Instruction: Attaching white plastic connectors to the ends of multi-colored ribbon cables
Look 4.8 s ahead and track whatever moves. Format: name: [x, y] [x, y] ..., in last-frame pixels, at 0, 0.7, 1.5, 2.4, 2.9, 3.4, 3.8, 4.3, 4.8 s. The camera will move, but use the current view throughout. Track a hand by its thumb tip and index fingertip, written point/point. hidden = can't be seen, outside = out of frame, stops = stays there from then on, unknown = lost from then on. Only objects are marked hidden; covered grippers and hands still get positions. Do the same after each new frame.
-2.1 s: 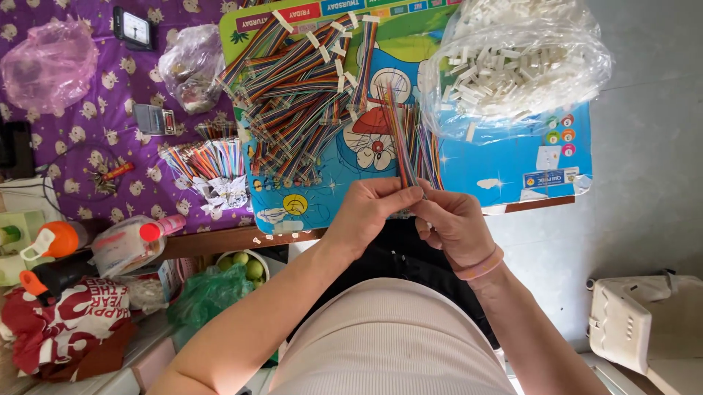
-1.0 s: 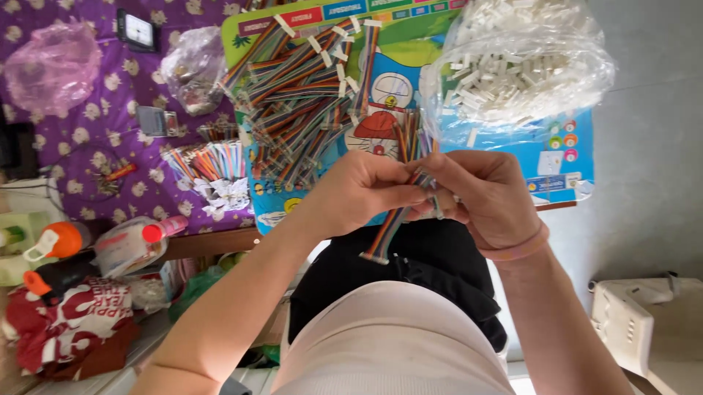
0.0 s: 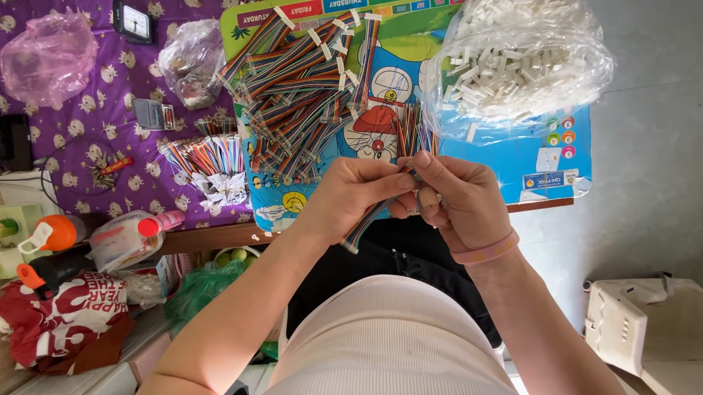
multi-colored ribbon cable: [377, 211] [380, 224] [369, 234] [350, 233] [349, 232] [348, 228] [346, 224] [346, 219] [347, 207]
white plastic connector: hidden [440, 215] [423, 214] [421, 218] [419, 221] [417, 214] [414, 208] [413, 206] [411, 203]
handful of white plastic connectors: [424, 202] [448, 208] [446, 239] [471, 242] [471, 245] [462, 213] [457, 211] [451, 211] [449, 209]
left hand: [409, 183]/[414, 187] [416, 212]/[418, 216] [415, 230]/[415, 235] [404, 230]/[403, 235] [401, 230]/[402, 238] [397, 222]/[399, 231] [398, 217]/[401, 232] [397, 205]/[391, 232] [394, 206]/[383, 218]
right hand: [422, 153]/[406, 162] [430, 184]/[420, 166] [417, 214]/[402, 198] [432, 223]/[421, 209] [429, 226]/[418, 211] [422, 222]/[414, 207] [414, 216]/[412, 205] [407, 212]/[408, 206] [407, 211]/[410, 205]

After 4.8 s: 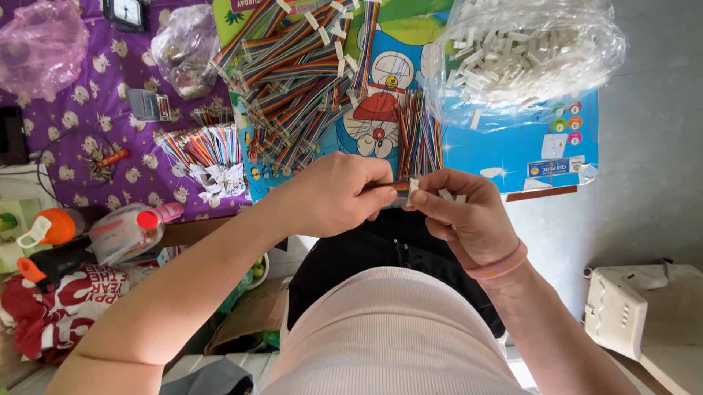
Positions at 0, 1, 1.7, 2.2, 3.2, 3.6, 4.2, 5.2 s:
multi-colored ribbon cable: [347, 195] [344, 203] [346, 209] [350, 202] [351, 201] [351, 196] [289, 55] [288, 51]
white plastic connector: [413, 191] [409, 201] [412, 203] [420, 190] [412, 194] [416, 191] hidden [333, 42]
handful of white plastic connectors: [453, 196] [447, 203] [451, 203] [452, 211] [454, 227] [458, 227] hidden hidden
left hand: [395, 194]/[384, 206] [392, 197]/[391, 216] [388, 204]/[373, 212] [402, 210]/[399, 189] [398, 199]/[397, 198] [391, 193]/[400, 197] [345, 90]/[349, 70] [407, 160]/[408, 171]
right hand: [409, 199]/[412, 193] [407, 207]/[409, 202] [411, 213]/[410, 205] [420, 195]/[413, 192] [413, 201]/[409, 202] [417, 197]/[415, 200] [454, 174]/[453, 179] [409, 203]/[407, 218]

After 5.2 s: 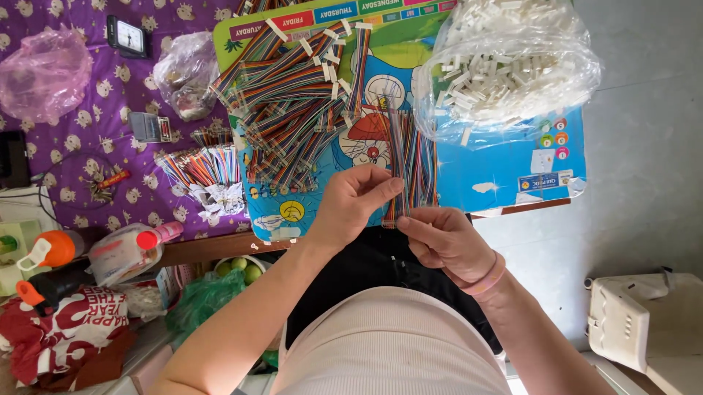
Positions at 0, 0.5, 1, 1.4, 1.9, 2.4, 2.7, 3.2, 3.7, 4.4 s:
multi-colored ribbon cable: [398, 162] [395, 153] [381, 161] [387, 154] [388, 158] [374, 179] [378, 219] [371, 230] [367, 234] [346, 225]
left hand: [398, 180]/[399, 190] [404, 199]/[423, 188] [404, 182]/[412, 177] [407, 171]/[413, 165] [408, 180]/[415, 180] [366, 127]/[383, 127] [413, 187]/[415, 192] [406, 196]/[405, 203] [399, 202]/[399, 203] [387, 205]/[393, 204]
right hand: [402, 220]/[401, 235] [400, 214]/[402, 228] [395, 220]/[397, 233] [396, 219]/[403, 232] [396, 224]/[404, 239] [396, 241]/[386, 250] [404, 160]/[395, 160] [399, 166]/[393, 179] [405, 171]/[394, 189] [418, 184]/[396, 167]

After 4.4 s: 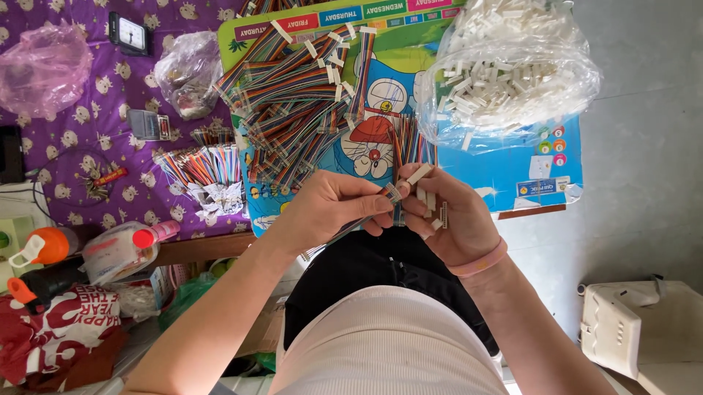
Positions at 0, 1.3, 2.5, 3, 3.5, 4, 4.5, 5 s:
multi-colored ribbon cable: [349, 225] [354, 233] [342, 225] [341, 225] [344, 229] [349, 234] stops
white plastic connector: [418, 174] [410, 211] [410, 214] [407, 217] [406, 219] [418, 222] [418, 223] [413, 222]
handful of white plastic connectors: [435, 213] [446, 242] [462, 238] [453, 227] [445, 217] [451, 215] [451, 214] [445, 213]
left hand: [390, 205]/[396, 204] [404, 225]/[410, 226] [391, 221]/[400, 224] [390, 220]/[398, 226] [393, 224]/[392, 239] [392, 206]/[392, 218] [401, 215]/[399, 220] [390, 214]/[374, 223]
right hand: [421, 185]/[399, 169] [409, 217]/[405, 211] [418, 220]/[406, 208] [411, 223]/[404, 212] [408, 226]/[405, 215] [418, 228]/[409, 217] stops

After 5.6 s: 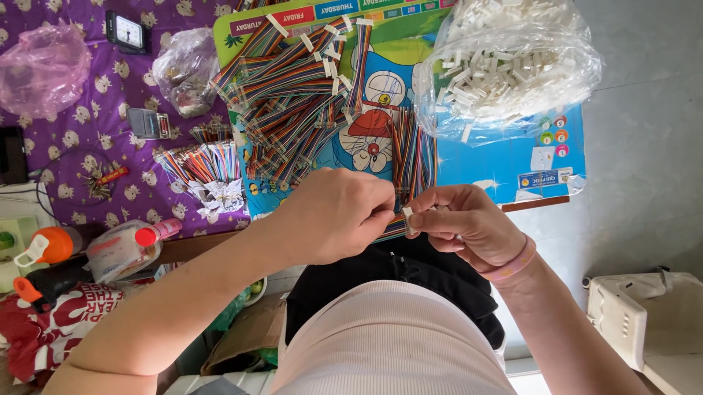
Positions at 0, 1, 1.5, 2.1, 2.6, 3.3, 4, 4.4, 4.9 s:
multi-colored ribbon cable: [344, 237] [336, 212] [335, 212] [336, 198] [337, 195] [337, 196] [265, 56] stops
white plastic connector: [409, 219] [399, 202] [397, 206] [403, 192] [404, 191] [406, 196] [298, 26] stops
handful of white plastic connectors: [442, 208] [431, 206] [429, 209] [434, 196] [435, 196] [444, 230] hidden hidden hidden
left hand: [388, 208]/[377, 219] [383, 211]/[377, 234] [383, 207]/[376, 230] [382, 192]/[372, 211] [393, 189]/[387, 198] [384, 198]/[399, 198] [365, 130]/[361, 119] [414, 183]/[394, 184] [409, 189]/[398, 197]
right hand: [412, 226]/[407, 219] [397, 206]/[395, 202] [396, 213]/[396, 209] [403, 198]/[404, 197] [404, 195]/[402, 196] [407, 200]/[404, 202] [415, 185]/[418, 188] [413, 201]/[426, 192] [421, 201]/[434, 195]

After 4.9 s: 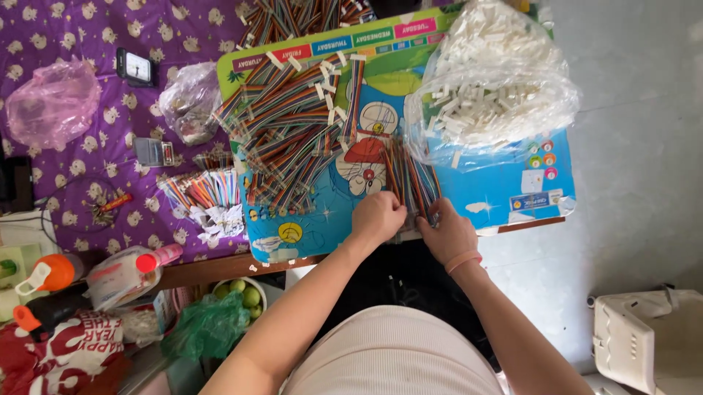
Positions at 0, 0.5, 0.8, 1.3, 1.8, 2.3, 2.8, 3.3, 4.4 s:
multi-colored ribbon cable: hidden [396, 183] [397, 183] [384, 175] [377, 190] [384, 244] [379, 250] [364, 243] [361, 258]
left hand: [404, 210]/[394, 219] [403, 205]/[392, 216] [406, 207]/[398, 220] [399, 217]/[409, 208] [384, 180]/[394, 177] [403, 205]/[405, 211] [403, 213]/[405, 220] [400, 208]/[397, 216] [399, 247]/[404, 247]
right hand: [417, 222]/[430, 216] [412, 208]/[412, 205] [410, 210]/[404, 218] [393, 228]/[395, 235] [399, 238]/[404, 250] [405, 183]/[396, 189] [399, 185]/[393, 193] [402, 183]/[393, 193] [390, 214]/[388, 209]

